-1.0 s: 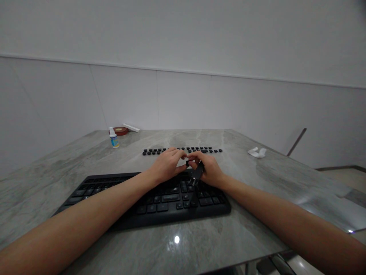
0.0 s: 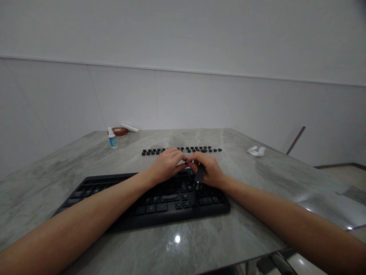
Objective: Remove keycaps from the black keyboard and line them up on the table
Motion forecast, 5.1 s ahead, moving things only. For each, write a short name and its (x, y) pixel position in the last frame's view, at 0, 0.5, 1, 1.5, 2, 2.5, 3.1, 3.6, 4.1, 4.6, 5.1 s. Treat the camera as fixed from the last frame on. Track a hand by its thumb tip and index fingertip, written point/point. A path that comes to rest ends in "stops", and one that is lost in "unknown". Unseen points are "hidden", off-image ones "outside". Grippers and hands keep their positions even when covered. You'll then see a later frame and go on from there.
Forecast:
black pen-shaped prying tool: (200, 176) (223, 135) (227, 144) (228, 144) (228, 144) (226, 145) (225, 145) (225, 145) (224, 145) (224, 145) (232, 134)
small black keycap: (186, 162) (216, 140) (227, 151) (228, 151) (228, 149) (226, 149) stops
left hand: (189, 164)/(185, 163) (188, 165)/(191, 157) (185, 164)/(191, 160) (184, 164)/(191, 160) (184, 165)/(191, 161) (184, 165)/(192, 161) (183, 165)/(192, 162) (183, 165)/(192, 162) (183, 165)/(192, 162) (184, 166)/(192, 163) (189, 178)/(196, 178)
right hand: (191, 165)/(189, 166) (219, 142)/(217, 141) (228, 150)/(227, 150) (229, 149)/(229, 149) (230, 150)/(228, 149) (229, 151)/(226, 149) (228, 151)/(224, 149) (228, 151)/(224, 148) (228, 151)/(224, 149) (228, 151)/(224, 149) (229, 138)/(229, 141)

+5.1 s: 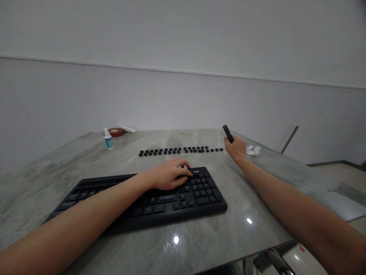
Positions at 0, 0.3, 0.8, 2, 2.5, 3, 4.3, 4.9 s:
black pen-shaped prying tool: (228, 134) (208, 139) (208, 154) (212, 174) (203, 177) stops
right hand: (225, 138)/(226, 141) (200, 147)/(205, 156) (194, 161)/(198, 163) (196, 168)/(203, 172) (206, 173)/(208, 175) (207, 173)/(207, 174) (206, 172)/(204, 175) (209, 173)/(201, 176)

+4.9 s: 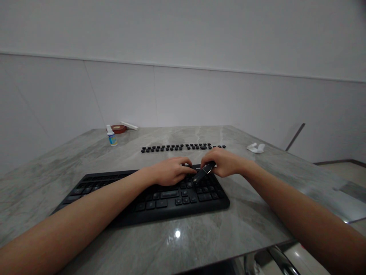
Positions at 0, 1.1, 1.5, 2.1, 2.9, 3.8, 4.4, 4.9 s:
black pen-shaped prying tool: (204, 173) (200, 167) (203, 174) (208, 185) (204, 167) (198, 164) (198, 164) (206, 177)
right hand: (211, 170)/(203, 173) (207, 171)/(209, 172) (209, 170)/(208, 171) (212, 176)/(208, 177) (207, 168)/(207, 169) (206, 167)/(210, 169) (207, 168)/(209, 170) (212, 169)/(208, 172)

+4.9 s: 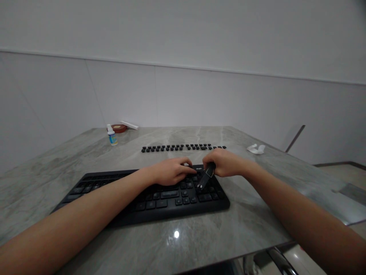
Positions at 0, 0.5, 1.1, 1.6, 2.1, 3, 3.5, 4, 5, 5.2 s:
black pen-shaped prying tool: (206, 177) (206, 182) (202, 175) (208, 184) (204, 184) (218, 154) (216, 153) (214, 147) (215, 151) (216, 153)
left hand: (185, 174)/(197, 175) (185, 175)/(197, 174) (184, 175)/(197, 174) (185, 175)/(198, 175) (185, 174)/(198, 175) (196, 209)/(197, 169) (198, 167)/(203, 162) (192, 159)/(191, 168) (195, 174)/(199, 177) (195, 176)/(199, 179)
right hand: (212, 169)/(208, 172) (212, 175)/(204, 175) (213, 171)/(209, 173) (207, 173)/(210, 174) (210, 174)/(207, 174) (203, 161)/(206, 171) (202, 158)/(201, 172) (202, 149)/(191, 156) (203, 170)/(208, 169) (206, 173)/(209, 171)

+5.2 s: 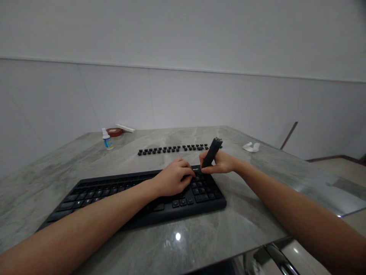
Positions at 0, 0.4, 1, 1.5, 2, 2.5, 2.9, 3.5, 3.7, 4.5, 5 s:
black pen-shaped prying tool: (212, 154) (211, 157) (209, 160) (210, 158) (213, 156) (223, 162) (223, 164) (218, 162) (214, 164) (211, 156) (218, 157)
left hand: (192, 177)/(196, 179) (191, 178)/(196, 180) (191, 178)/(196, 180) (191, 178)/(196, 179) (192, 180)/(200, 180) (193, 180)/(203, 176) (192, 180)/(201, 176) (191, 180)/(199, 179) stops
right hand: (202, 173)/(205, 171) (201, 175)/(206, 175) (202, 176)/(207, 176) (200, 175)/(203, 175) (202, 174)/(202, 174) (206, 174)/(204, 176) (204, 175)/(204, 177) (200, 173)/(204, 178) (199, 175)/(203, 179) (198, 171)/(203, 176) (202, 171)/(205, 176)

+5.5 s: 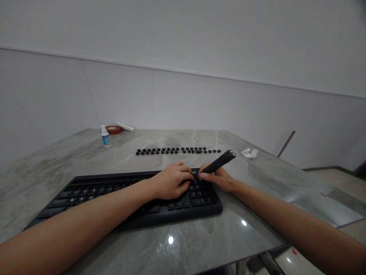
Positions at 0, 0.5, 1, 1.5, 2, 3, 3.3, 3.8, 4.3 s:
black pen-shaped prying tool: (218, 163) (213, 161) (212, 157) (208, 155) (209, 155) (214, 155) (215, 156) stops
left hand: (189, 183)/(196, 184) (189, 183)/(196, 183) (190, 183)/(196, 184) (190, 183)/(196, 184) (190, 183)/(195, 181) (190, 183)/(200, 177) stops
right hand: (200, 176)/(201, 180) (197, 174)/(201, 180) (197, 170)/(202, 179) (196, 166)/(202, 177) (198, 166)/(199, 174) (201, 168)/(199, 170) (201, 167)/(200, 171) (201, 168)/(206, 173) (201, 167)/(203, 173)

